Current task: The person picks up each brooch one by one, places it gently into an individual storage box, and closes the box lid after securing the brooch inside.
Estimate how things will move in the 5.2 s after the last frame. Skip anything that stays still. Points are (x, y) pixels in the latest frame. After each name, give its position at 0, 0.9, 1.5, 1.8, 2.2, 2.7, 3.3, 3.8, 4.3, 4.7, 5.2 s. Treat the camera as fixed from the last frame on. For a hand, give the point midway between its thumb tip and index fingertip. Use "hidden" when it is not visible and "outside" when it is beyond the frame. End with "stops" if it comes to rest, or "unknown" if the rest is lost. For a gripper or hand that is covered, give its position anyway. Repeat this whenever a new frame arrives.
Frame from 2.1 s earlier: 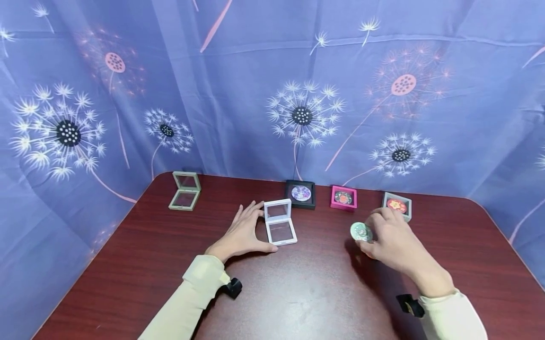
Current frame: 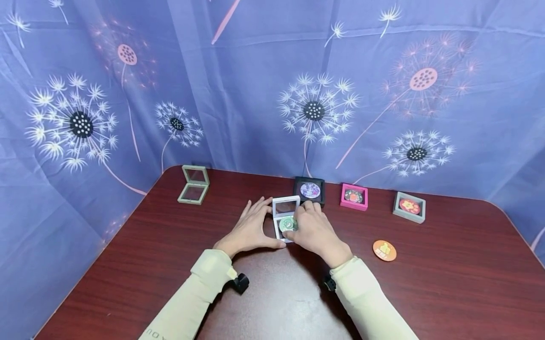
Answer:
right hand: (294, 230) (300, 200) (297, 205) (298, 210) (300, 217) (300, 222) stops

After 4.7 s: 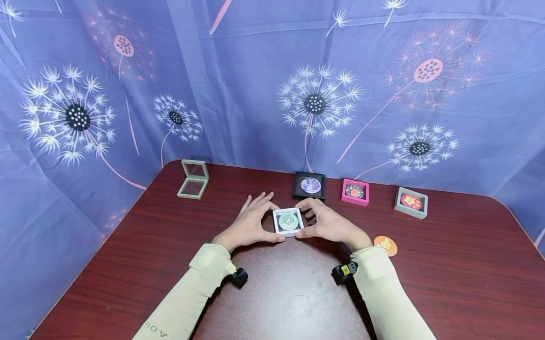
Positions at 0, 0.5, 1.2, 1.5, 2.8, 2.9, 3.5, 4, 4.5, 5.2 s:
white hinged storage box: (288, 222) (288, 222) (288, 222) (289, 221) (341, 217) (344, 217) (368, 219) (385, 221) (397, 224) (399, 224)
round mint green brooch: (288, 221) (288, 221) (288, 221) (289, 221) (341, 217) (344, 217) (368, 218) (385, 221) (397, 224) (399, 224)
right hand: (299, 222) (299, 222) (296, 219) (296, 218) (348, 218) (351, 218) (376, 220) (393, 222) (407, 226) (406, 232)

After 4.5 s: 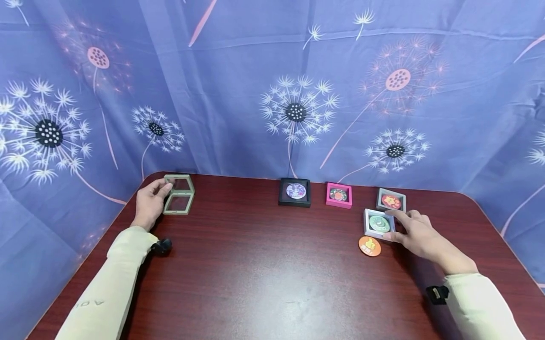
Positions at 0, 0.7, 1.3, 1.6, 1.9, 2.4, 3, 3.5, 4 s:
olive green hinged storage box: (179, 195) (182, 198) (192, 203) (198, 206) (205, 209) (217, 213) (237, 219) (252, 223) (271, 226)
round orange brooch: (369, 246) (369, 246) (370, 246) (370, 247) (369, 247) (369, 247) (371, 250) (356, 244) (328, 237)
left hand: (173, 182) (176, 185) (186, 191) (191, 194) (198, 197) (211, 201) (231, 206) (246, 210) (264, 213)
right hand: (388, 225) (387, 231) (371, 249) (370, 249) (368, 248) (368, 248) (371, 251) (356, 247) (329, 239)

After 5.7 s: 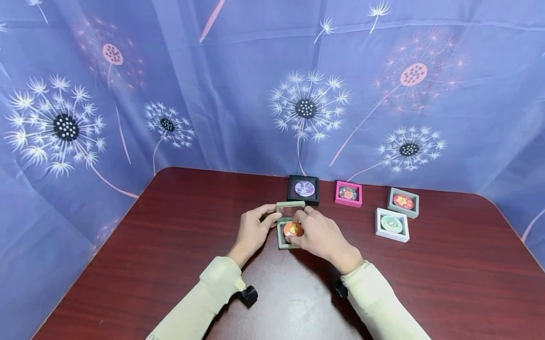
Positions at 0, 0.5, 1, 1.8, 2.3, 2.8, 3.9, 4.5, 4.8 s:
olive green hinged storage box: (291, 227) (292, 226) (291, 227) (289, 235) (289, 234) (290, 233) (290, 234) (294, 232) (303, 230)
left hand: (284, 212) (284, 211) (284, 211) (285, 215) (289, 227) (288, 231) (288, 233) (293, 232) (300, 228)
right hand: (295, 233) (297, 223) (302, 211) (301, 220) (304, 230) (302, 236) (301, 237) (304, 234) (312, 232)

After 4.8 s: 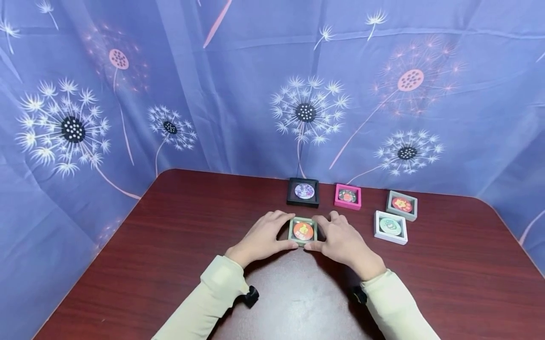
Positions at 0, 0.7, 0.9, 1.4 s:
olive green hinged storage box: (302, 231) (329, 225) stops
round orange brooch: (302, 231) (329, 225) stops
left hand: (300, 229) (325, 222) stops
right hand: (312, 234) (338, 226) stops

